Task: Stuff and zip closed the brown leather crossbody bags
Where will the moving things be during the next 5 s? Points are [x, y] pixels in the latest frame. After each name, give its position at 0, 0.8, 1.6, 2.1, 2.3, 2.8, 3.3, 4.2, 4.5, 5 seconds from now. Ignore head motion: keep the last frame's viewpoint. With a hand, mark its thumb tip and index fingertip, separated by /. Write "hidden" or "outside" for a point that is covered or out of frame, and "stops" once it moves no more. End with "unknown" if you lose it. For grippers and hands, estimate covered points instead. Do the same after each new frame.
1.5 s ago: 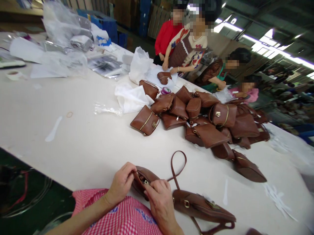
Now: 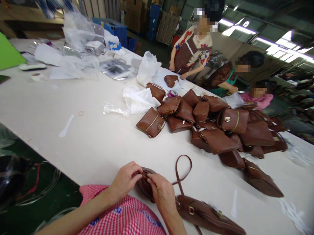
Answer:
brown leather crossbody bag: [146, 184] [146, 185] [150, 187] [150, 186] [149, 186] [157, 186] [158, 188] [156, 192] [158, 194] [161, 194]
left hand: [140, 176]/[143, 177] [140, 177]/[141, 179] [145, 179]/[147, 181] [146, 179]/[149, 182] [147, 182]/[150, 182] [147, 175]/[149, 177] [147, 175]/[148, 178] [145, 178]/[146, 182] [149, 186]/[150, 191] [150, 183]/[150, 187]
right hand: [151, 179]/[146, 176] [151, 179]/[146, 180] [154, 185]/[148, 186] [155, 180]/[152, 182] [153, 177]/[152, 181] [167, 194]/[166, 187] [167, 195]/[166, 184] [162, 193]/[161, 195] [166, 198]/[166, 203] [173, 205]/[169, 205]

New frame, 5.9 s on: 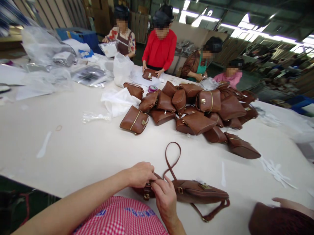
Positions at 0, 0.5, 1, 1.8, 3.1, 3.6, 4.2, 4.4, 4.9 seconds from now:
left hand: [149, 181]/[152, 184] [147, 180]/[145, 182] [139, 177]/[138, 180] [131, 182]/[130, 187] [132, 188]/[136, 192] [136, 187]/[144, 190] [138, 190]/[139, 191] [139, 192]/[142, 189] [141, 187]/[144, 191]
right hand: [155, 187]/[149, 186] [149, 192]/[151, 182] [150, 188]/[153, 184] [148, 192]/[146, 190] [162, 195]/[160, 200] [155, 192]/[146, 191] [148, 191]/[148, 195] [149, 187]/[150, 184] [149, 190]/[151, 196]

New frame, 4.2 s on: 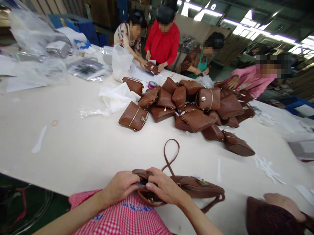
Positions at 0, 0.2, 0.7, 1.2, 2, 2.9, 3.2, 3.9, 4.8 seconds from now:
brown leather crossbody bag: [146, 188] [147, 186] [146, 186] [148, 185] [152, 186] [155, 188] [154, 186] [152, 186] [154, 182]
left hand: [138, 186]/[138, 187] [138, 188]/[141, 185] [140, 183]/[143, 187] [141, 189]/[141, 191] [140, 178]/[138, 183] [140, 180]/[143, 186] [139, 181]/[140, 186] [139, 190]/[143, 192] [139, 176]/[141, 180]
right hand: [147, 187]/[148, 191] [148, 183]/[149, 180] [149, 186]/[150, 192] [153, 185]/[152, 188] [155, 183]/[155, 183] [158, 179]/[158, 180] [168, 196]/[166, 191] [165, 194]/[161, 186] [165, 203]/[164, 202]

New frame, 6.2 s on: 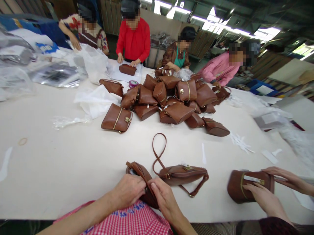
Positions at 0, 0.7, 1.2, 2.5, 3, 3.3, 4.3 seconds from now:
brown leather crossbody bag: [145, 184] [140, 181] [139, 182] [140, 183] [137, 185] [140, 187] [137, 185]
left hand: [143, 191]/[144, 189] [135, 171]/[140, 163] [130, 165]/[135, 167] [137, 168]/[140, 170] [130, 174]/[139, 172] [128, 177]/[137, 176] [125, 184]/[130, 181]
right hand: [152, 184]/[147, 189] [144, 186]/[138, 186] [145, 181]/[141, 183] [146, 177]/[144, 182] [143, 180]/[138, 175] [142, 182]/[139, 177] [143, 193]/[141, 188]

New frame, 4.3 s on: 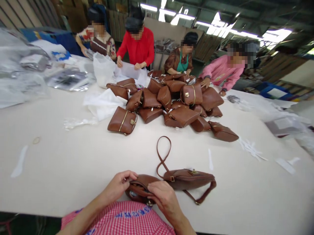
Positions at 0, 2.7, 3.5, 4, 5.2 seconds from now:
brown leather crossbody bag: [142, 189] hidden [137, 185] [141, 188] [141, 185]
brown leather bag with long strap: [189, 179] hidden [155, 155] stops
left hand: [130, 186]/[135, 184] [88, 177]/[94, 176] [125, 185]/[127, 188] [125, 182]/[125, 187] [139, 194]/[141, 195]

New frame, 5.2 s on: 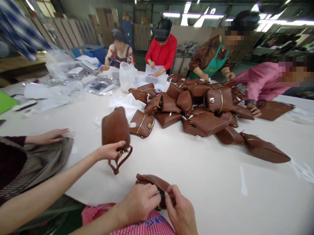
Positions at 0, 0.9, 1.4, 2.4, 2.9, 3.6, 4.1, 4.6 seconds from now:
brown leather crossbody bag: [157, 191] [157, 188] [155, 191] [153, 189] [155, 193] [151, 193] [153, 191] [150, 191]
brown leather bag with long strap: [116, 131] [116, 131] [116, 131] [116, 131] [168, 163] [92, 138] stops
left hand: [155, 199]/[156, 201] [160, 192]/[158, 198] [146, 183]/[153, 177] [144, 179]/[148, 180] [139, 190]/[149, 187] [138, 189]/[147, 188] [137, 185]/[148, 178] [139, 185]/[146, 184]
right hand: [167, 194]/[167, 198] [167, 198]/[166, 194] [171, 200]/[168, 197] [157, 195]/[155, 196] [178, 169]/[182, 161] [144, 167]/[141, 162] [160, 198]/[155, 198] [154, 193]/[151, 191]

